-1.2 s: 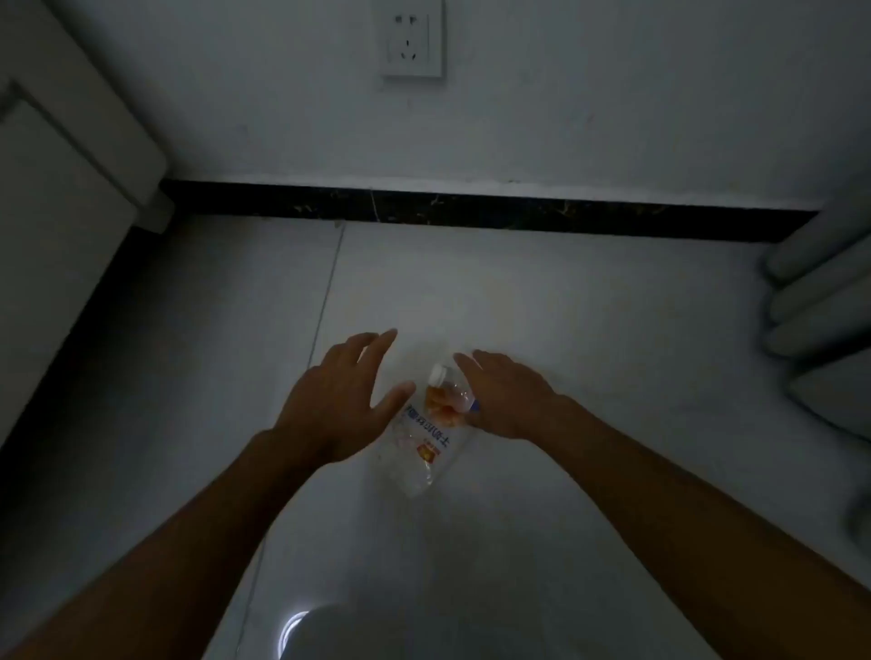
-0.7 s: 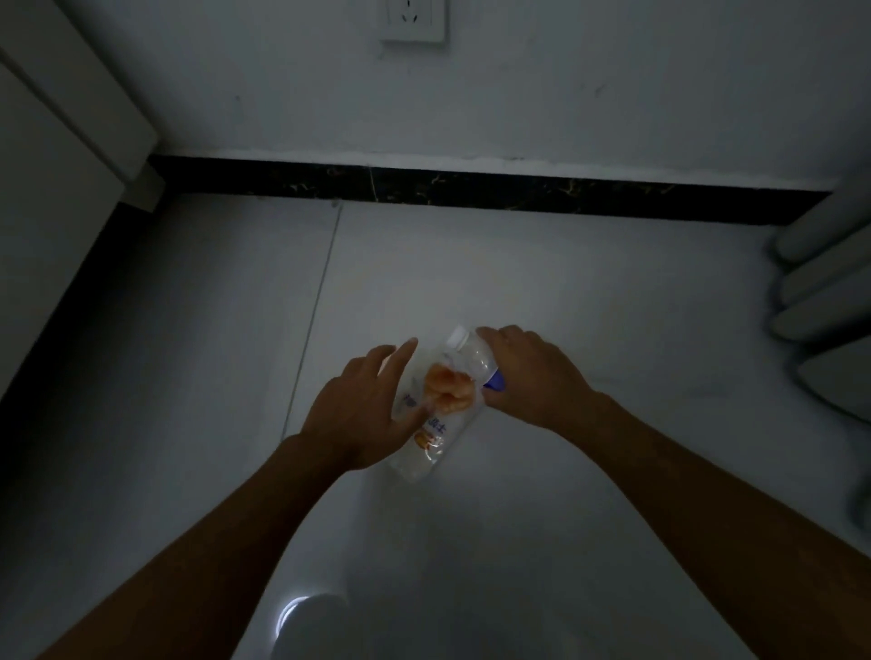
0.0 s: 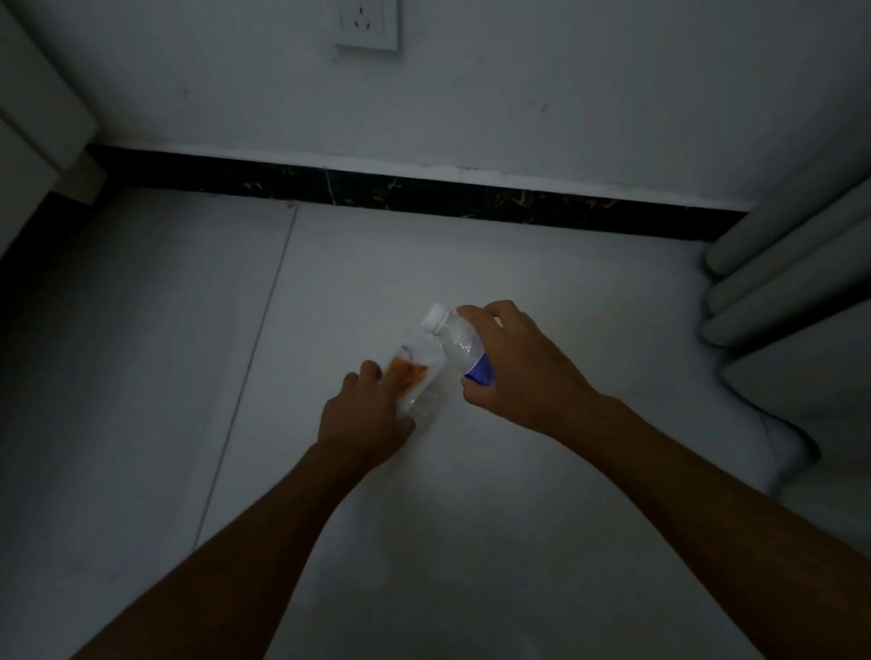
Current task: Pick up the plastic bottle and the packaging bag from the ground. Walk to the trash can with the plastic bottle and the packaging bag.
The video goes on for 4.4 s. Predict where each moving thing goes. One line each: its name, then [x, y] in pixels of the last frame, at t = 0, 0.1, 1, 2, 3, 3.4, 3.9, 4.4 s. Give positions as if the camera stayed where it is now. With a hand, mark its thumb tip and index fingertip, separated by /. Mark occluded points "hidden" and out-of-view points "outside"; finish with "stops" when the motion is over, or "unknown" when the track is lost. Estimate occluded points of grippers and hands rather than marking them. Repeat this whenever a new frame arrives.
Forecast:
clear packaging bag with orange print: [406, 386] [400, 364] hidden hidden hidden hidden hidden hidden
left hand: [417, 416]/[405, 361] [413, 395]/[402, 340] unknown

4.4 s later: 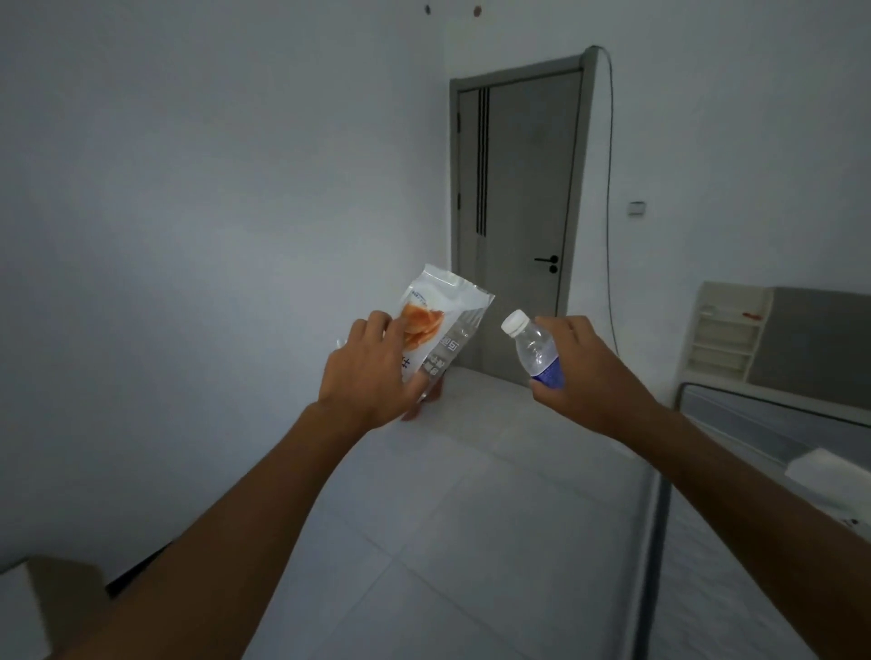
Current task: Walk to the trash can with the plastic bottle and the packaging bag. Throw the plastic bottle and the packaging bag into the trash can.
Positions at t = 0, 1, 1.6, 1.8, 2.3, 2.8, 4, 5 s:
clear plastic bottle with blue label: [548, 373] [451, 267] [469, 241] [466, 238] [455, 226] [437, 223] [414, 236] [423, 315]
clear packaging bag with orange print: [423, 333] [399, 256] [432, 233] [432, 229] [425, 220] [412, 221] [390, 240] [403, 331]
left hand: [429, 372]/[405, 326] [399, 269]/[394, 253] [433, 244]/[427, 232] [433, 240]/[428, 229] [426, 229]/[422, 219] [416, 227]/[408, 219] [397, 246]/[386, 240] [410, 331]/[399, 333]
right hand: [528, 386]/[537, 320] [443, 273]/[448, 249] [463, 245]/[466, 228] [461, 241]/[464, 226] [450, 228]/[452, 216] [434, 227]/[431, 215] [413, 240]/[408, 228] [422, 318]/[417, 309]

